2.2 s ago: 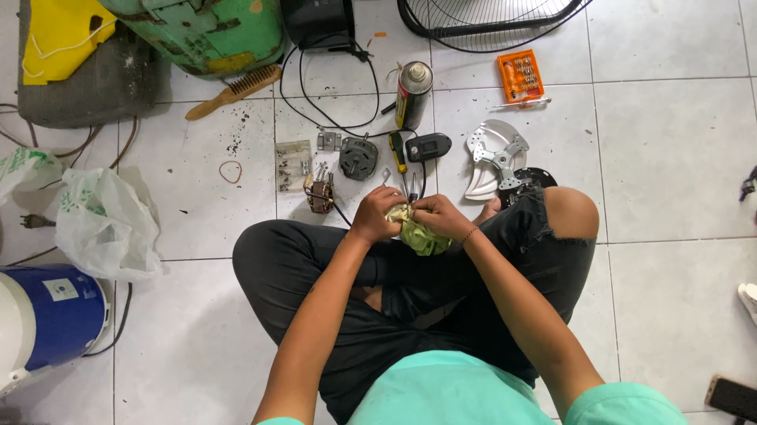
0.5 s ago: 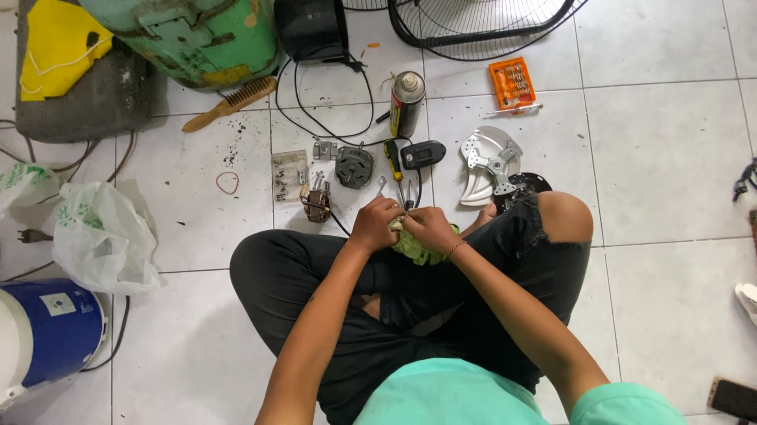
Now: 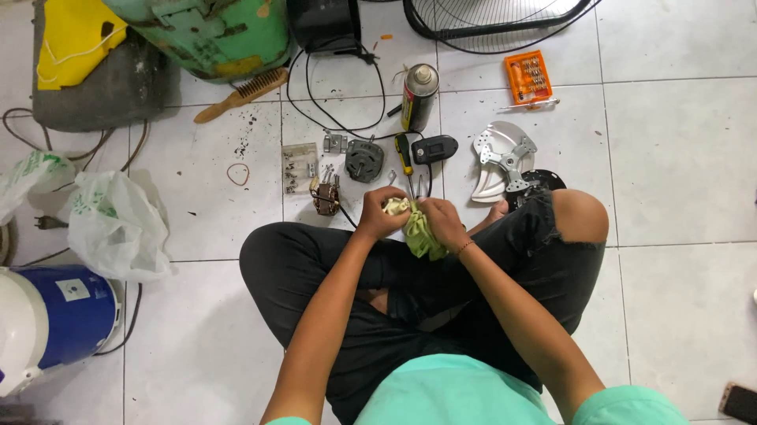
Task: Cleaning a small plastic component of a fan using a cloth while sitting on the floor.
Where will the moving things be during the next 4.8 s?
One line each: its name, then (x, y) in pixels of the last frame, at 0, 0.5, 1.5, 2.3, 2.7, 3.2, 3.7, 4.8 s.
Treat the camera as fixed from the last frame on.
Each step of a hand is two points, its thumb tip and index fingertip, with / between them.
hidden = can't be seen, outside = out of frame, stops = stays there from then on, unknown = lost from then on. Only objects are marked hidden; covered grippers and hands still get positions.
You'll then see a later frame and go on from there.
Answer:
green cloth: (422, 236) (419, 236) (423, 235) (457, 212) (457, 214) (457, 216) (455, 212) (437, 213)
cream plastic gear-like fan part: (396, 207) (396, 212) (391, 202) (387, 188) (378, 213) (369, 210) (358, 206) (358, 206)
small flat metal link: (392, 178) (392, 178) (392, 178) (392, 178) (392, 178) (393, 183) (402, 183) (412, 206)
left hand: (406, 209)/(407, 200) (404, 220)/(408, 210) (403, 204)/(397, 192) (396, 201)/(392, 172) (374, 218)/(368, 200) (394, 194)/(388, 200) (394, 194)/(394, 201) (418, 207)/(423, 210)
right hand: (420, 199)/(423, 221) (413, 208)/(415, 206) (424, 207)/(424, 207) (455, 181)/(457, 178) (455, 189)/(457, 186) (451, 190)/(456, 188) (452, 191)/(448, 180) (445, 172)/(436, 180)

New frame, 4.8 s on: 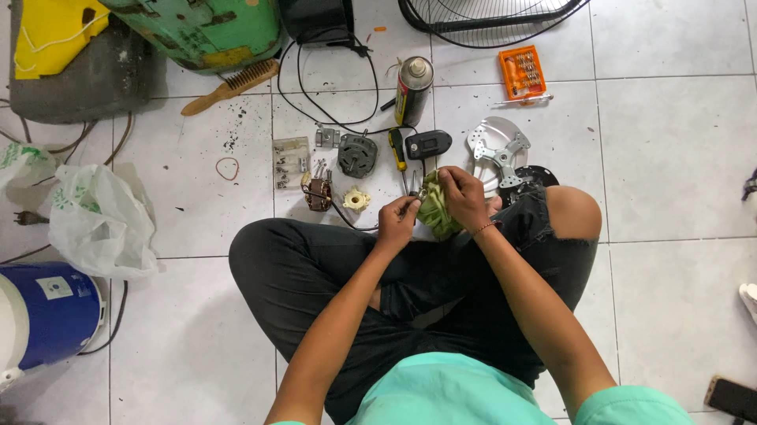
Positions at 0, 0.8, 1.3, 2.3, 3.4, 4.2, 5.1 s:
green cloth: (435, 209) (422, 216) (426, 207) (430, 207) (427, 215) stops
left hand: (416, 203)/(421, 206) (403, 205)/(411, 205) stops
right hand: (444, 168)/(435, 176) (416, 199)/(410, 189) (424, 190)/(422, 175) (436, 189)/(428, 180) (426, 197)/(418, 189) (423, 197)/(420, 200) (425, 201)/(425, 195)

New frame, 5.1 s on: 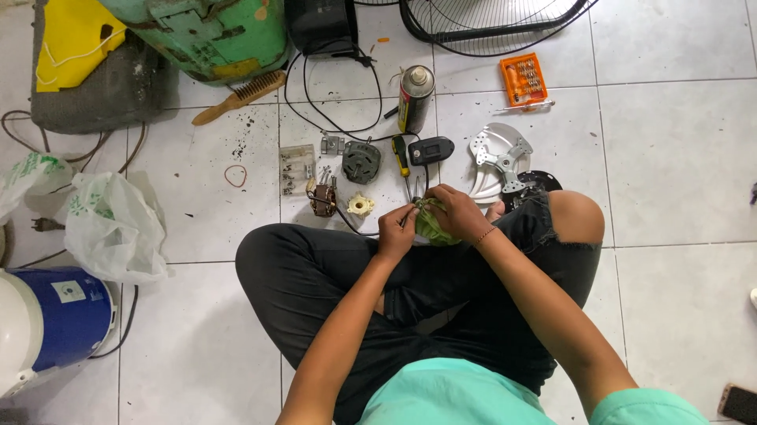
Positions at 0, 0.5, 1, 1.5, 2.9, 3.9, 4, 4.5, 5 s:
left hand: (416, 208)/(415, 203) (411, 207)/(410, 199) (409, 203)/(414, 205) (415, 203)/(416, 215) (423, 217)/(422, 214) (411, 206)/(420, 221) (410, 206)/(419, 222) (415, 208)/(425, 222) (420, 216)/(429, 223)

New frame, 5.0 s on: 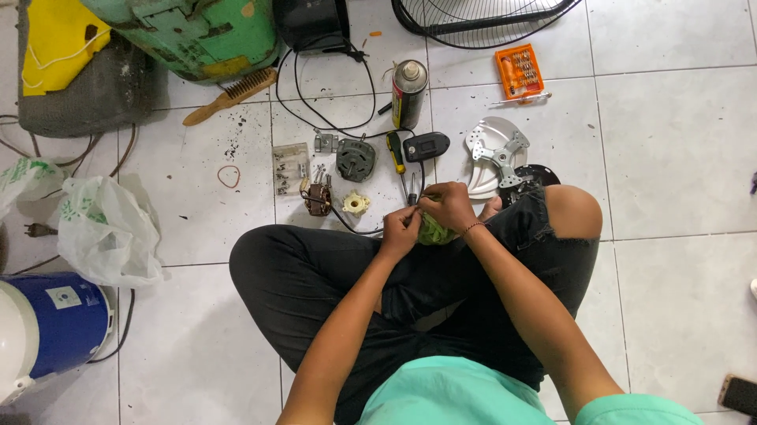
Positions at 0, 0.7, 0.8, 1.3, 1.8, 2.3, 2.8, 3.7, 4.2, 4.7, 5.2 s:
green cloth: (434, 227) (435, 225) (433, 225) (433, 226) (433, 226) (440, 195) (433, 221) stops
small flat metal link: (414, 209) (414, 210) (414, 211) (416, 209) (399, 200) (392, 198) (410, 201) stops
left hand: (415, 211)/(425, 218) (419, 212)/(426, 214) (417, 212)/(421, 206) (419, 214)/(420, 206) (412, 205)/(411, 205) (406, 203)/(405, 205) (409, 202)/(414, 221) (416, 206)/(421, 208) (409, 213)/(414, 207) (418, 206)/(422, 209) (413, 210)/(414, 216)
right hand: (422, 198)/(421, 194) (424, 199)/(423, 196) (423, 199)/(425, 195) (427, 206)/(432, 201) (421, 207)/(416, 200) (420, 203)/(415, 209) (421, 193)/(418, 190) (417, 197)/(416, 189) (431, 189)/(426, 189) (439, 187)/(424, 175) (424, 189)/(424, 187)

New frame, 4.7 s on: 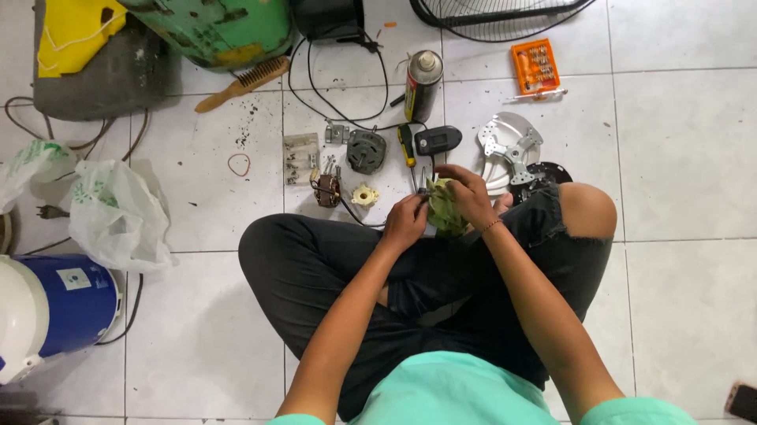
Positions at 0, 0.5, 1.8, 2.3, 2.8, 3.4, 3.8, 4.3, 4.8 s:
green cloth: (445, 208) (441, 212) (441, 216) (440, 215) (438, 216) (450, 192) (444, 209) (444, 205) (444, 214)
small flat metal link: (422, 195) (421, 194) (417, 195) (420, 201) (414, 203) (405, 212) (409, 191) (423, 205) (409, 215)
left hand: (425, 201)/(429, 205) (421, 205)/(421, 212) (420, 195)/(420, 214) (426, 203)/(425, 217) (420, 198)/(424, 208) (413, 190)/(410, 186) (417, 195)/(420, 208) (432, 217)/(428, 219) (409, 203)/(414, 194)
right hand: (447, 183)/(433, 170) (432, 184)/(432, 183) (422, 188)/(425, 184) (423, 185)/(434, 179) (429, 191)/(427, 186) (421, 213)/(417, 204) (431, 190)/(434, 186) (431, 194)/(427, 185) (419, 214)/(415, 207)

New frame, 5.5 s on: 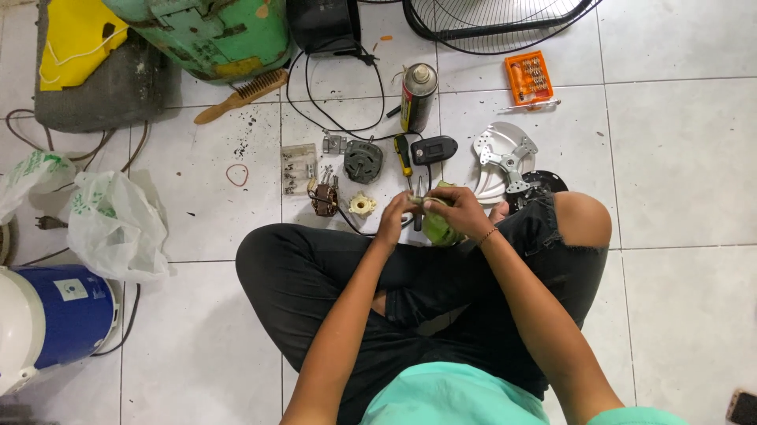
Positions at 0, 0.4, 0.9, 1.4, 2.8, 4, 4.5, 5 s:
green cloth: (440, 224) (441, 225) (443, 225) (441, 223) (438, 224) (444, 209) (441, 212) (440, 224)
small flat metal link: (414, 204) (408, 218) (413, 200) (411, 216) (415, 206) (400, 199) (415, 202) (419, 204)
left hand: (405, 195)/(411, 189) (408, 195)/(423, 197) (416, 197)/(430, 205) (418, 200)/(424, 201) (414, 210)/(422, 205) (400, 201)/(411, 199) (416, 208)/(424, 211) (421, 211)/(428, 213)
right hand: (425, 204)/(425, 199) (423, 220)/(422, 211) (429, 199)/(429, 195) (422, 217)/(419, 208) (425, 203)/(424, 201) (451, 177)/(452, 173) (438, 184)/(441, 183) (430, 196)/(430, 195)

